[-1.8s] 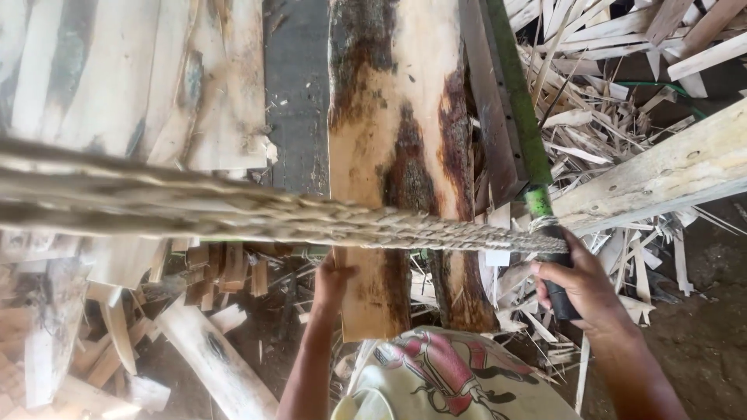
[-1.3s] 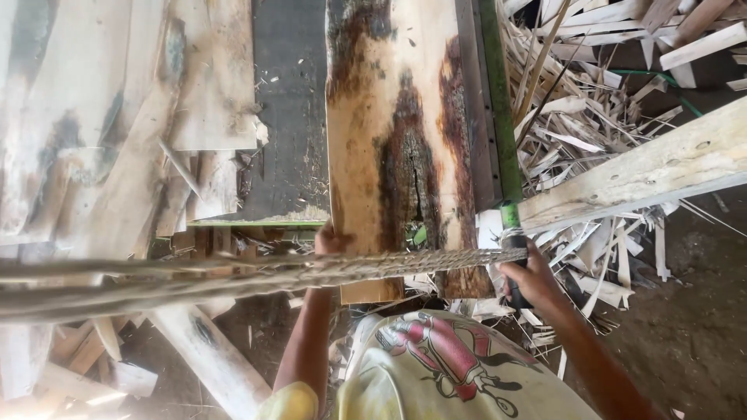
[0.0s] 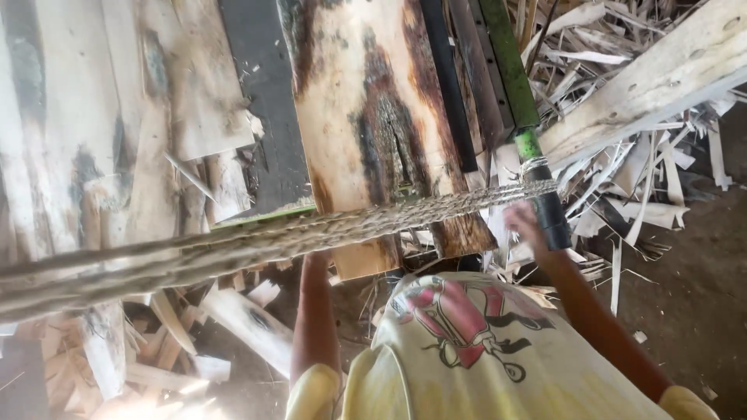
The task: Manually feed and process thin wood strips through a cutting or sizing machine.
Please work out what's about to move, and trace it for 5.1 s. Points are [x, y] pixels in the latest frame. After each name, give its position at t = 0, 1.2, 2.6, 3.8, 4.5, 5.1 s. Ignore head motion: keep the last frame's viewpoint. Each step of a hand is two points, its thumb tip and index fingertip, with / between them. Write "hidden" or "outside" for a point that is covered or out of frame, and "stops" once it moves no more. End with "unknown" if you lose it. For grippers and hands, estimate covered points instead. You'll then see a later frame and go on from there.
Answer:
stack of wood veneer sheets with dark bark patches: [379, 105] [370, 103] [330, 93] [347, 172] [359, 104] [412, 99]
green cutter blade lever with black handle: [514, 82] [514, 82] [514, 82] [514, 82] [514, 82] [520, 66]
left hand: [341, 217]/[349, 215] [338, 230]/[340, 234] [382, 169]/[374, 164] [278, 296]/[268, 293] [303, 169]/[298, 181] [371, 199]/[364, 179]
right hand: [508, 220]/[503, 218] [458, 231]/[475, 214] [391, 270]/[386, 252] [410, 122]/[411, 118] [422, 212]/[437, 201] [550, 194]/[532, 190]

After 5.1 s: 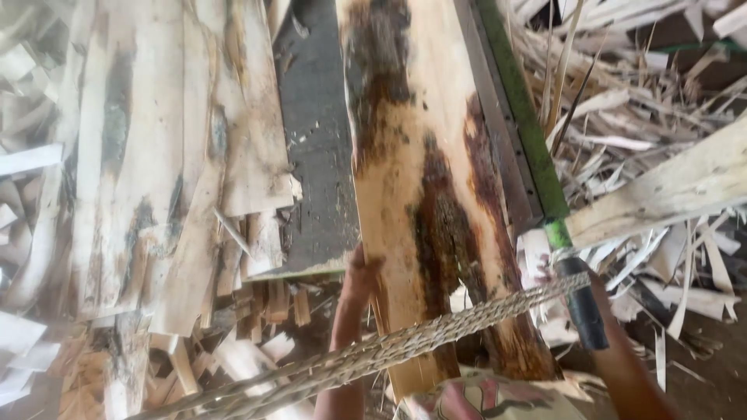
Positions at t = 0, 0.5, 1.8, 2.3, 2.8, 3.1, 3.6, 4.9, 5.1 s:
stack of wood veneer sheets with dark bark patches: [426, 163] [439, 153] [401, 145] [401, 137] [418, 157] [418, 159] [426, 155] stops
green cutter blade lever with black handle: [529, 146] [548, 135] [573, 149] [551, 148] [496, 166] [504, 157] [525, 148] [523, 141] [526, 141]
left hand: [382, 257]/[377, 237] [390, 248]/[381, 214] [382, 239]/[374, 220] [381, 238]/[375, 218] [397, 241]/[390, 225] [397, 242]/[392, 221] [407, 266]/[403, 243] [415, 247]/[408, 240] [422, 252]/[413, 239]
right hand: [567, 265]/[549, 257] [552, 298]/[558, 262] [529, 302]/[549, 262] [517, 301]/[540, 266] [521, 307]/[537, 283] [537, 303]/[551, 275] [542, 301]/[547, 267] [519, 303]/[537, 264] [528, 303]/[546, 266]

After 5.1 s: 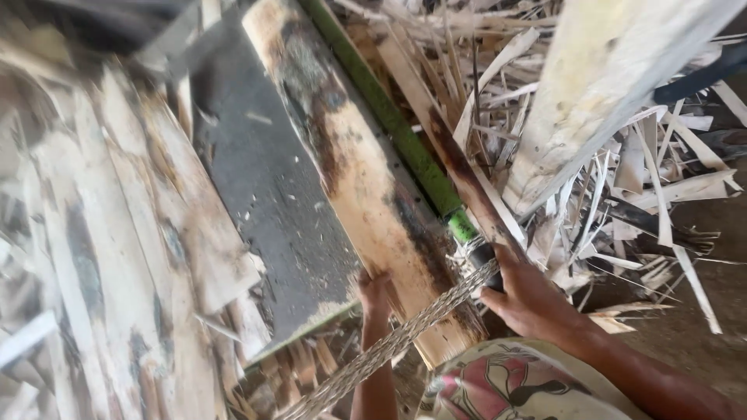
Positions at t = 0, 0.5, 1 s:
stack of wood veneer sheets with dark bark patches: [356, 181] [364, 178] [288, 232]
green cutter blade lever with black handle: [414, 152] [428, 162] [411, 156]
left hand: [390, 271]/[379, 262] [378, 276]/[378, 267] [318, 331]/[309, 318]
right hand: [482, 294]/[487, 251] [491, 293]/[497, 264] [478, 239]/[488, 213]

